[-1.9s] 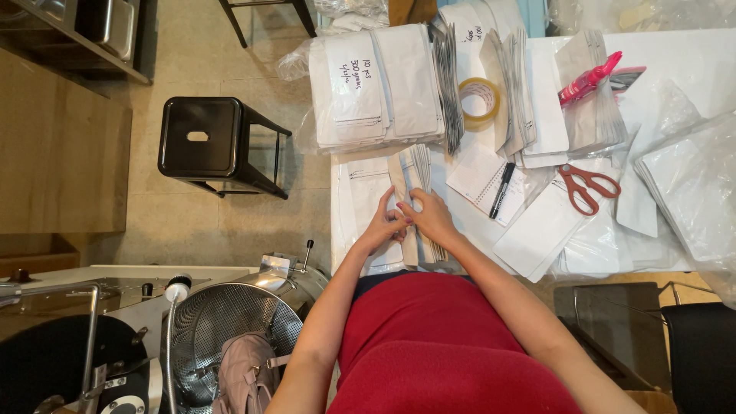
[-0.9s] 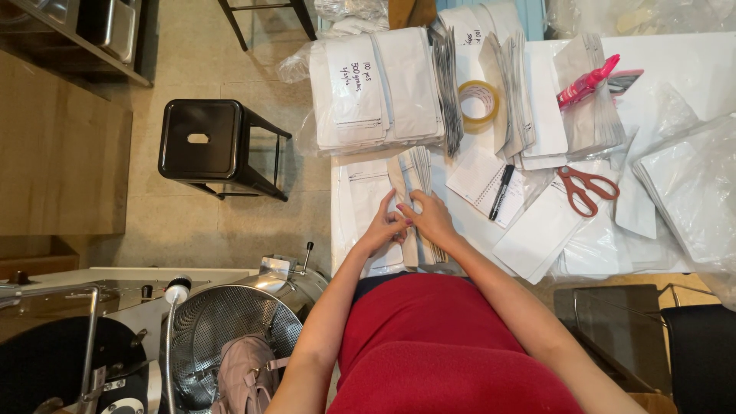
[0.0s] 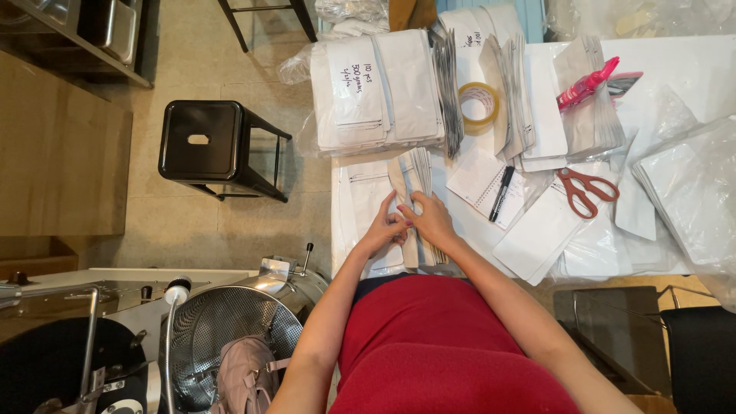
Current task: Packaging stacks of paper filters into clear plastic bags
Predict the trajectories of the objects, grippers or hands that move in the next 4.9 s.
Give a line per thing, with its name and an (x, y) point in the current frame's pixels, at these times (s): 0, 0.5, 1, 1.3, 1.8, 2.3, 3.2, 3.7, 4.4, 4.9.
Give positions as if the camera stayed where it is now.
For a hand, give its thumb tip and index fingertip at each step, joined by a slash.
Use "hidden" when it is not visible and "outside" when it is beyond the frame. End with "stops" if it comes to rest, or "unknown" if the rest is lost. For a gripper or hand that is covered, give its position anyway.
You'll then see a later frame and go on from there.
thick stack of white paper filters: (416, 207) (417, 206) (416, 206) (416, 207) (406, 214) (407, 219) (485, 220) (617, 223) (653, 205) (669, 202)
labelled clear bag of white paper filters: (696, 192) (696, 192) (696, 192) (696, 192) (696, 192) (696, 192) (696, 192) (696, 192) (696, 192) (717, 191)
left hand: (414, 222)/(394, 192) (414, 222)/(393, 192) (413, 221)/(394, 192) (403, 205)/(395, 193) (425, 202)/(409, 197) (416, 214)/(398, 203) (486, 224)/(478, 216) (620, 221)/(603, 217) (651, 206)/(635, 202) (670, 204)/(653, 202)
right hand: (402, 207)/(409, 200) (401, 206)/(408, 200) (401, 206)/(408, 200) (402, 204)/(409, 185) (419, 206)/(409, 191) (422, 221)/(414, 212) (510, 216)/(507, 206) (643, 228)/(639, 185) (678, 233)/(664, 195) (628, 175)/(630, 158)

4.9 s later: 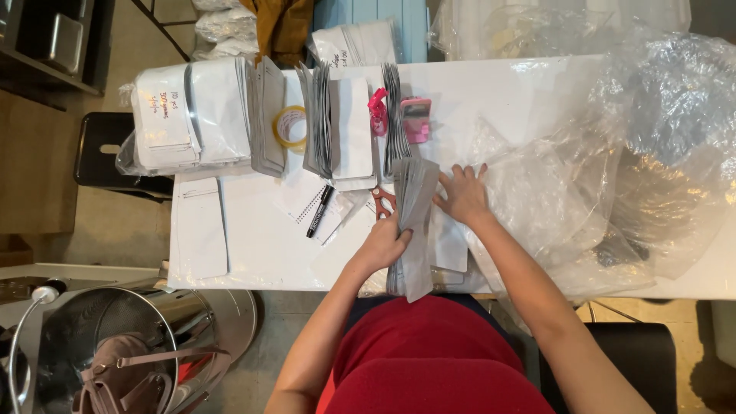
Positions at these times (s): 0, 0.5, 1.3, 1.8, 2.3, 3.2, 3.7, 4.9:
thick stack of white paper filters: (414, 228) (454, 150) (461, 135) (462, 136) (462, 135) (450, 127) (452, 130) (451, 136)
empty clear plastic bag: (546, 207) (558, 217) stops
labelled clear bag of white paper filters: (535, 213) (555, 221) (546, 236) stops
left hand: (410, 230)/(405, 226) (454, 148)/(450, 132) (450, 135)/(435, 126) (455, 137)/(434, 129) (451, 154)/(434, 140) (444, 158)/(433, 135) (431, 192)/(436, 185) (373, 272)/(355, 239)
right hand: (433, 196)/(439, 179) (444, 212)/(460, 199) (467, 188)/(460, 186) (509, 100)/(506, 96) (464, 134)/(493, 104) (448, 133)/(478, 110) (458, 188)/(455, 178) (386, 252)/(380, 234)

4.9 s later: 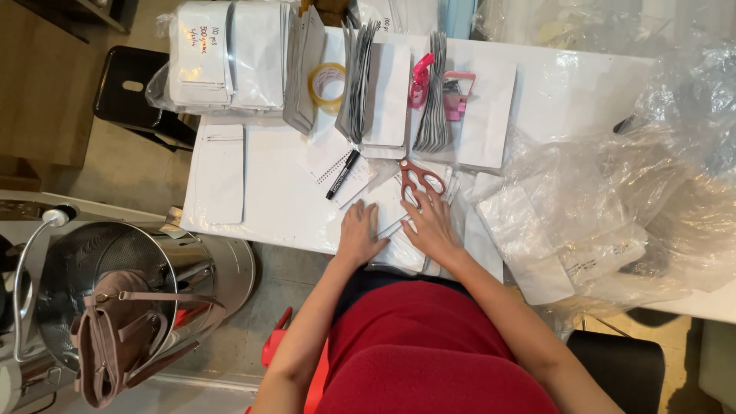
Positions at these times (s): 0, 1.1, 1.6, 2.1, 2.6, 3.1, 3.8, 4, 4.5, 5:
thin stack of white paper filters: (385, 209) (393, 206) (371, 221) (252, 191) (224, 175) (261, 195) (262, 194) (267, 199) stops
flat white paper filter: (222, 174) (222, 174) (222, 174) (222, 174) (223, 177) (243, 188) (245, 182) hidden hidden hidden
empty clear plastic bag: (569, 219) (569, 219) (569, 219) (569, 219) (569, 219) (569, 219) (569, 219) (569, 219) (589, 230) (720, 239)
red-handled scissors: (412, 171) (442, 193) (437, 198) stops
left hand: (388, 241)/(375, 205) (390, 246)/(374, 190) (375, 256)/(351, 208) (257, 213)/(219, 184) (230, 190)/(192, 172) (251, 212)/(219, 176) (262, 194)/(265, 169) (313, 211)/(330, 197) (433, 246)/(448, 241) (448, 248)/(462, 241)
right hand: (406, 222)/(403, 203) (438, 234)/(442, 226) (401, 224)/(401, 218) (305, 216)/(292, 213) (270, 222)/(261, 218) (280, 213)/(294, 197) (303, 217)/(297, 210) (335, 220)/(326, 212) (552, 257)/(570, 227) outside

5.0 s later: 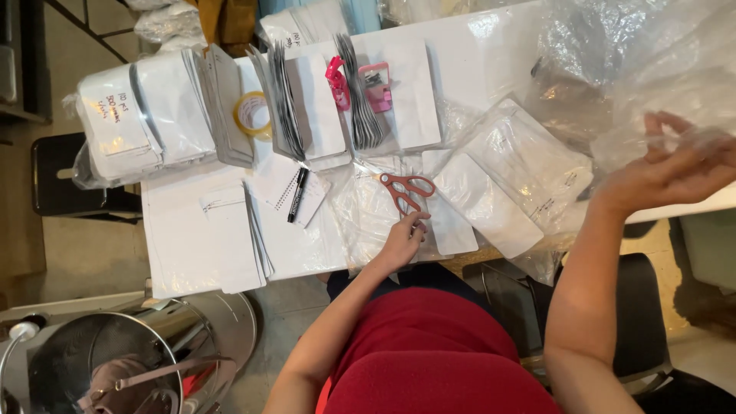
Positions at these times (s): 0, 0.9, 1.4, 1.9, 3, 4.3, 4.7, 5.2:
empty clear plastic bag: (655, 144) (480, 189) (421, 193) (408, 189) (390, 209) (558, 46) (581, 63) (568, 90)
left hand: (419, 229)/(429, 218) (403, 219)/(402, 217) (318, 214)/(336, 196) (321, 243)/(324, 249) (304, 264)/(304, 264) (472, 132)/(476, 125) (477, 143)/(468, 120) (433, 190)/(435, 192)
right hand: (715, 145)/(734, 130) (445, 276)/(436, 277) (461, 132)/(459, 130) (488, 108)/(482, 119) (467, 237)/(477, 234) (707, 20)/(697, 11) (688, 90)/(714, 74) (641, 124)/(666, 104)

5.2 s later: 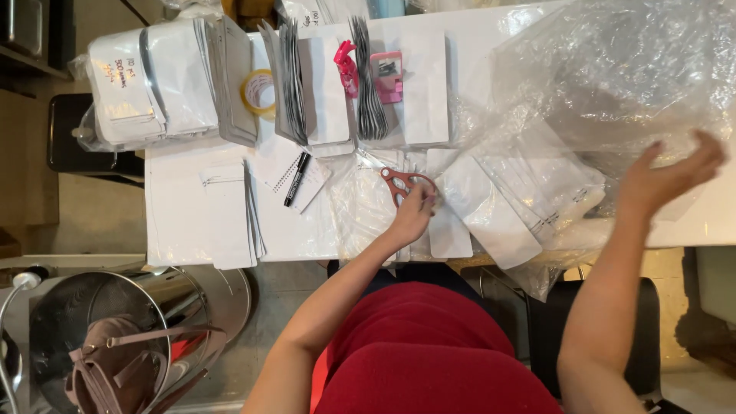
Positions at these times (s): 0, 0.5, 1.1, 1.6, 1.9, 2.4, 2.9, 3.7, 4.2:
red-handled scissors: (394, 178) (390, 181) (400, 185) (491, 181) stops
clear bag of white paper filters: (377, 207) (377, 207) (386, 217) (382, 214) (378, 210) (357, 219) (350, 223) (352, 219) (362, 217)
left hand: (430, 197)/(432, 198) (379, 272)/(358, 239) (363, 242)/(357, 238) (343, 236)/(340, 240) (337, 241)/(335, 240) (294, 249)/(296, 246) (328, 245)/(300, 239) (336, 240)/(316, 236) (337, 238)/(318, 236)
right hand: (663, 149)/(694, 131) (380, 217)/(384, 193) (401, 212)/(401, 181) (485, 203)/(495, 180) (444, 219)/(447, 198) (466, 206)/(457, 192) (413, 238)/(419, 240) (379, 221)/(381, 222) (395, 213)/(383, 213)

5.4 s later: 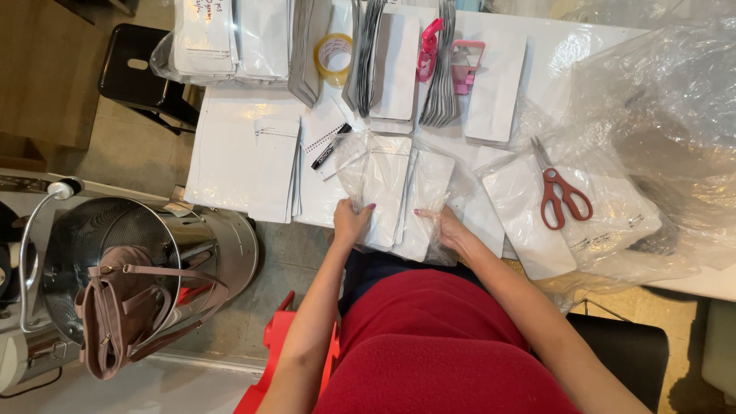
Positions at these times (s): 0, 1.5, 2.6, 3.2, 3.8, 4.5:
left hand: (372, 206)/(356, 203) (368, 204)/(358, 201) (356, 210)/(357, 202) (358, 210)/(357, 203) (358, 210)/(357, 203) (364, 197)/(360, 198)
right hand: (413, 213)/(417, 197) (412, 211)/(417, 196) (412, 212)/(416, 198) (415, 212)/(416, 198) (415, 210)/(417, 197) (409, 199)/(415, 190)

